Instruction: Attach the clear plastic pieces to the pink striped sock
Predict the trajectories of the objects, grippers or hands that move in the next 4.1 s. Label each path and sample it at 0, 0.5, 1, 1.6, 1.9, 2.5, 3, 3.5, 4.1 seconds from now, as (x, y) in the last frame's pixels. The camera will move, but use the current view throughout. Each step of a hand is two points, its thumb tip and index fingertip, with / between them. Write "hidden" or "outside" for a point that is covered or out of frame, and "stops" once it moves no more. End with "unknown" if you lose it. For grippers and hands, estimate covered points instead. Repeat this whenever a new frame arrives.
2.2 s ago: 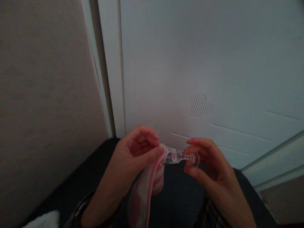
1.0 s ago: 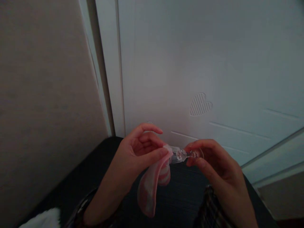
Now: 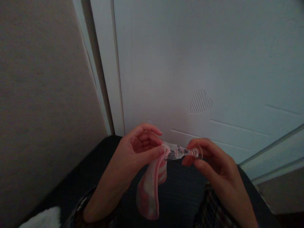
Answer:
right hand: (191, 157)/(188, 149) (188, 161)/(191, 131) (194, 154)/(188, 164) (187, 161)/(188, 151) (202, 151)/(193, 178) (192, 156)/(186, 156) (188, 162)/(189, 143) (197, 152)/(185, 160) (185, 165)/(187, 144)

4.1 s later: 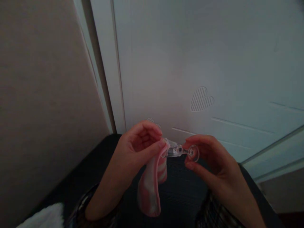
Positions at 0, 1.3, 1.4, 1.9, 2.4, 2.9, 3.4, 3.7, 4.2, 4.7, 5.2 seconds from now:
small clear stemmed glass: (181, 150) (182, 150) (183, 150) (183, 153) (183, 153) (183, 152) (183, 152) (184, 154) (182, 154) (180, 157) (179, 155)
pink and white striped cloth: (152, 177) (151, 182) (152, 182) (152, 181) (152, 181) (153, 181) (153, 182) (153, 184) (154, 172) (156, 180) (156, 180)
left hand: (166, 141)/(159, 138) (167, 143)/(162, 138) (167, 143)/(161, 137) (169, 144)/(163, 138) (168, 144)/(162, 138) (169, 144)/(163, 138) (169, 144)/(163, 138) (170, 148)/(165, 142) (168, 149)/(163, 141) (168, 153)/(164, 144) (168, 151)/(166, 143)
right hand: (185, 163)/(188, 142) (188, 159)/(187, 152) (190, 159)/(187, 159) (198, 154)/(189, 173) (198, 156)/(189, 174) (199, 154)/(190, 173) (197, 153)/(190, 174) (198, 151)/(191, 173) (187, 164)/(184, 153) (187, 167)/(184, 155) (183, 170)/(179, 150)

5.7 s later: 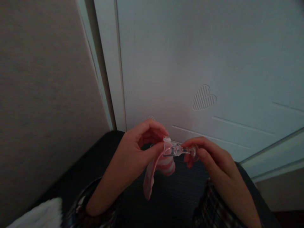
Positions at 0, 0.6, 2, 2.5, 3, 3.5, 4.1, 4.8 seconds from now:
small clear stemmed glass: (181, 149) (183, 151) (184, 153) (185, 155) (179, 151) (182, 151) (181, 151) (180, 155)
pink and white striped cloth: (159, 165) (160, 165) (158, 170) (164, 185) (157, 165) (159, 166) (162, 173) (156, 188)
left hand: (169, 144)/(167, 137) (170, 147)/(165, 136) (173, 149)/(169, 140) (178, 152)/(174, 144) (167, 149)/(172, 139) (172, 152)/(171, 138) (172, 151)/(170, 139) (173, 152)/(168, 140)
right hand: (196, 149)/(185, 149) (196, 159)/(195, 146) (197, 161)/(196, 149) (200, 162)/(197, 157) (193, 143)/(180, 148) (194, 155)/(188, 141) (195, 157)/(183, 138) (195, 167)/(188, 159)

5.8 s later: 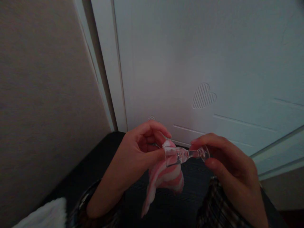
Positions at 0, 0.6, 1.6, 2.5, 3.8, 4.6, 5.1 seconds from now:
small clear stemmed glass: (186, 155) (186, 157) (182, 157) (195, 131) (163, 139) (156, 133) (171, 139)
pink and white striped cloth: (164, 175) (164, 181) (161, 167) (165, 156) (159, 177) (207, 148) (193, 162)
left hand: (174, 152)/(170, 140) (174, 157)/(170, 143) (172, 148)/(167, 140) (166, 131)/(160, 128) (167, 144)/(167, 133) (161, 132)/(159, 126) (173, 142)/(176, 136)
right hand: (203, 159)/(196, 148) (204, 159)/(189, 159) (197, 166)/(195, 169) (197, 144)/(196, 134) (170, 165)/(169, 160) (213, 138)/(210, 141) (204, 137)/(202, 140)

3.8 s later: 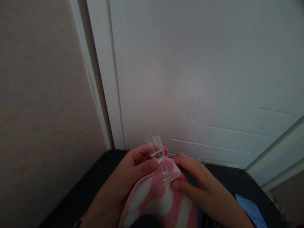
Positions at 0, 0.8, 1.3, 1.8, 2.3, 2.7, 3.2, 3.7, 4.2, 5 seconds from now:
small clear stemmed glass: (160, 158) (154, 151) (168, 156) (169, 155) (171, 156) (170, 156) (172, 159) (176, 157) (182, 154) (185, 156)
pink and white striped cloth: (159, 198) (203, 162) (191, 178) (192, 180) (186, 181) (190, 183) (191, 183) (191, 191) (193, 188) (193, 188)
left hand: (164, 163)/(164, 151) (158, 150)/(157, 144) (170, 159)/(173, 152) (171, 159)/(172, 152) (171, 162)/(172, 155) (170, 161)/(173, 152) (172, 164)/(174, 155) (176, 165)/(177, 148) (176, 169)/(177, 151) (176, 173)/(175, 158)
right hand: (170, 183)/(168, 178) (207, 151)/(205, 154) (198, 151)/(197, 154) (188, 159)/(182, 158) (198, 155)/(182, 162) (187, 163)/(187, 159) (189, 170)/(189, 164) (192, 159)/(191, 160) (200, 155)/(198, 157) (201, 159)/(201, 161)

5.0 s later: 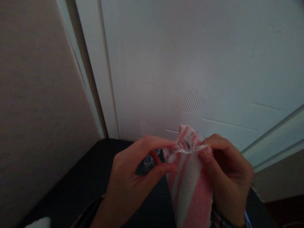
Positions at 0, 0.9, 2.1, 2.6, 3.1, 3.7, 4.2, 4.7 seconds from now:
small clear stemmed glass: (183, 148) (177, 147) (172, 149) (171, 144) (163, 138) (158, 137) (163, 136) (161, 136)
pink and white striped cloth: (190, 179) (190, 182) (187, 180) (190, 180) (189, 172) (180, 177) (184, 182) (187, 186)
left hand: (173, 164)/(174, 150) (171, 153)/(176, 152) (170, 153)/(167, 161) (168, 150)/(170, 151) (161, 143)/(163, 146) (157, 141)/(162, 147) (169, 145)/(166, 147) (171, 150)/(162, 151)
right hand: (199, 152)/(199, 153) (193, 152)/(193, 154) (186, 155)/(187, 157) (194, 150)/(192, 151) (200, 144)/(200, 140) (190, 145)/(189, 146) (173, 154)/(177, 155) (172, 158)/(177, 147)

